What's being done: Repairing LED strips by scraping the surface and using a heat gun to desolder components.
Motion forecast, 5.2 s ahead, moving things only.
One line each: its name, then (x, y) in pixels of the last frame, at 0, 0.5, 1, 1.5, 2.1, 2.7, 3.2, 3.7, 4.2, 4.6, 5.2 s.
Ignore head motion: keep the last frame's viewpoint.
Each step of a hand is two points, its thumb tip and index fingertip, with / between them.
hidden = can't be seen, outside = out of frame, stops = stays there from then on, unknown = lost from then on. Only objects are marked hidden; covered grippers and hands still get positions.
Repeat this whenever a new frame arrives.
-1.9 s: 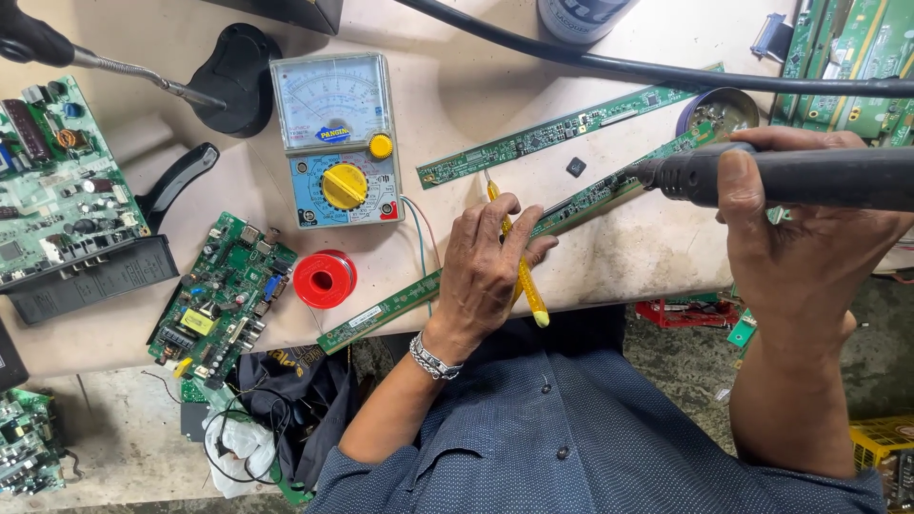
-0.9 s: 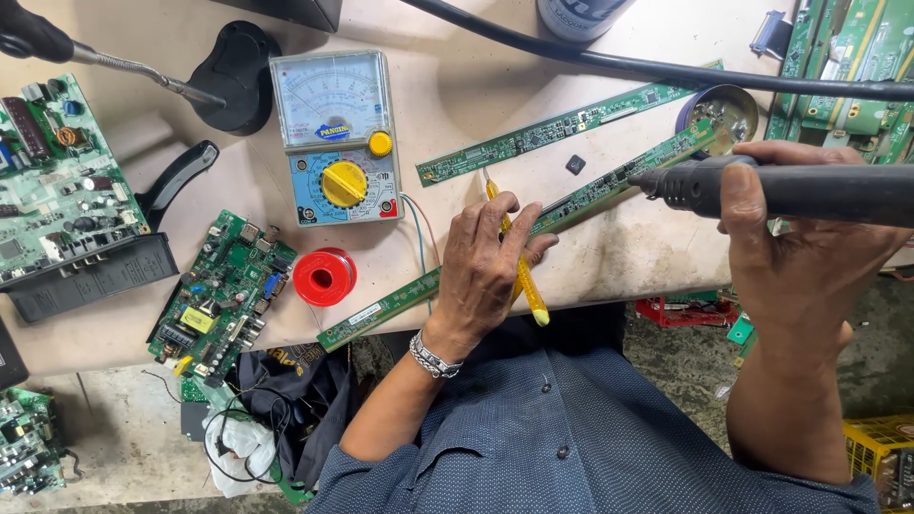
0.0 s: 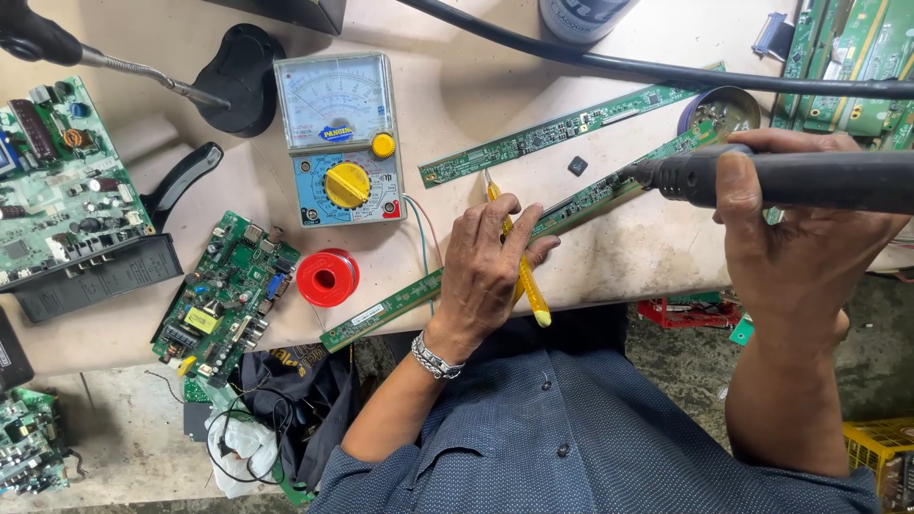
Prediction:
yellow utility knife: (518, 254) (519, 256) (514, 258) (512, 264) (492, 265) (521, 243) (539, 242) (544, 241) (546, 243) (549, 245) (553, 247)
left hand: (554, 237)/(534, 205) (557, 241)/(535, 204) (556, 241)/(534, 205) (550, 239)/(534, 202) (519, 225)/(537, 210) (563, 221)/(555, 202) (583, 227)/(570, 195) (587, 225)/(573, 194) (587, 226)/(576, 197) (591, 229)/(581, 199) (596, 229)/(588, 200)

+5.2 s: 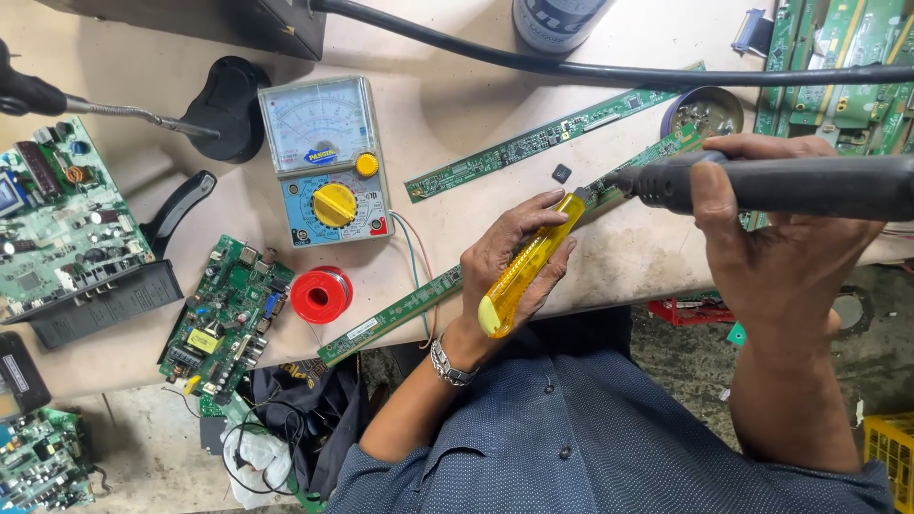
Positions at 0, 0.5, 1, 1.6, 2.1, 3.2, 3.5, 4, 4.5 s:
black heat gun: (761, 186) (769, 188) (768, 191) (764, 191) (769, 189) (775, 196) (775, 197) (785, 200) (763, 189)
yellow utility knife: (531, 261) (526, 239) (512, 216) (520, 215) (522, 215) (527, 215) (526, 215) (516, 189) (509, 192)
left hand: (573, 242)/(563, 214) (569, 225)/(554, 193) (547, 214)/(532, 181) (555, 213)/(541, 180) (556, 211)/(543, 179) (560, 212)/(550, 181) (559, 212)/(546, 181) (550, 190)/(545, 156) (539, 191)/(532, 160)
right hand: (703, 170)/(715, 161) (713, 174)/(724, 162) (709, 175)/(725, 166) (705, 174)/(721, 163) (706, 173)/(726, 162) (717, 178)/(735, 170) (716, 181)/(736, 169) (723, 177)/(737, 167) (705, 170)/(724, 161)

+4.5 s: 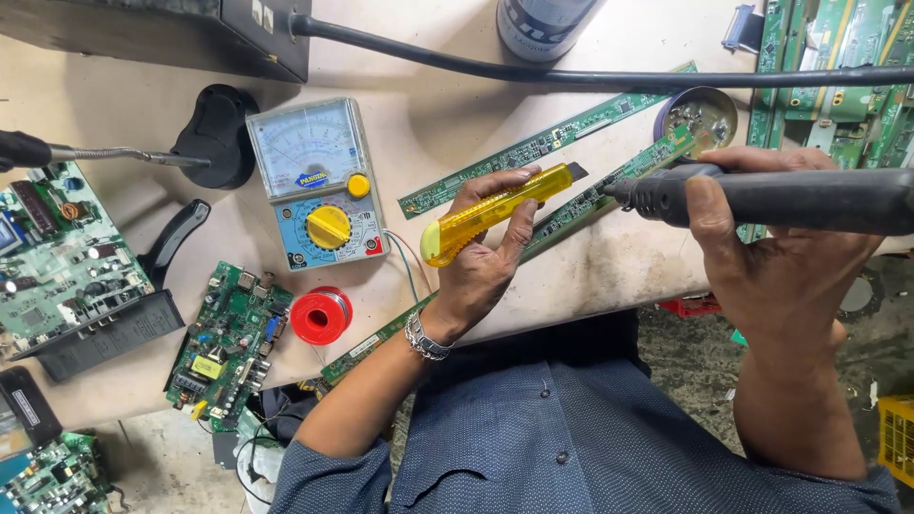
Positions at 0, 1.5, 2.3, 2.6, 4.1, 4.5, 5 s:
left hand: (531, 207)/(521, 177) (548, 210)/(543, 184) stops

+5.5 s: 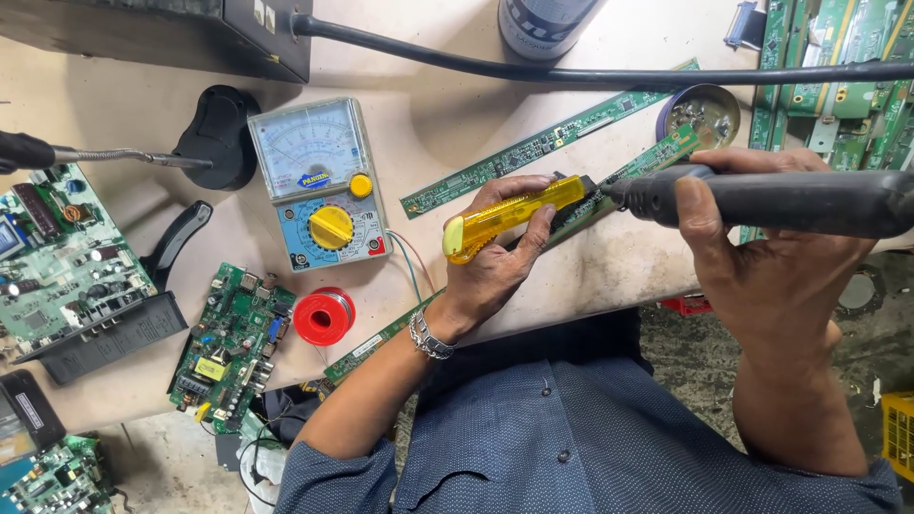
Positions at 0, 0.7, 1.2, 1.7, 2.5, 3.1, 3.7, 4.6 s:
right hand: (688, 183)/(708, 170) (687, 184)/(707, 172) (693, 181)/(715, 170) (715, 183)/(729, 165) (687, 187)/(711, 170) (694, 185)/(720, 169) (686, 188)/(708, 170) (691, 188)/(712, 173)

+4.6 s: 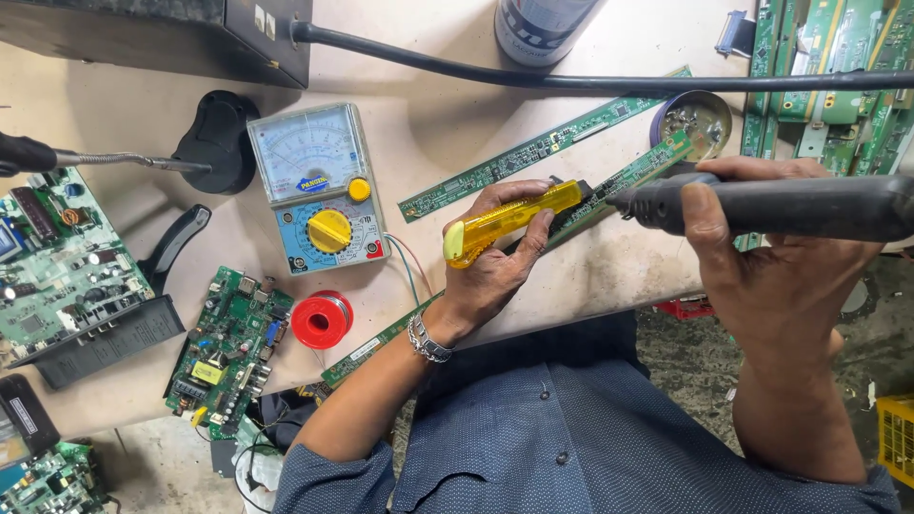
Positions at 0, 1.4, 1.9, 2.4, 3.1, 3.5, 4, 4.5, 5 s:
black heat gun: (757, 207) (751, 207) (760, 201) (757, 203) (787, 222) (803, 230) (815, 237) (830, 244) (837, 248)
yellow utility knife: (514, 218) (514, 219) (516, 218) (519, 217) (522, 218) (526, 217) (536, 222) (537, 225) (540, 229)
left hand: (549, 214)/(543, 189) (550, 215)/(544, 188) (555, 214)/(547, 186) (554, 213)/(548, 187) (558, 215)/(553, 189) (561, 216)/(556, 187) (572, 225)/(570, 195) (570, 221)/(565, 193) (580, 231)/(578, 201)
right hand: (685, 191)/(705, 176) (685, 190)/(708, 173) (690, 186)/(715, 172) (690, 189)/(709, 172) (751, 198)/(755, 186) (771, 203)/(772, 189) (790, 216)/(793, 198) (811, 222)/(807, 204) (821, 226)/(816, 207)

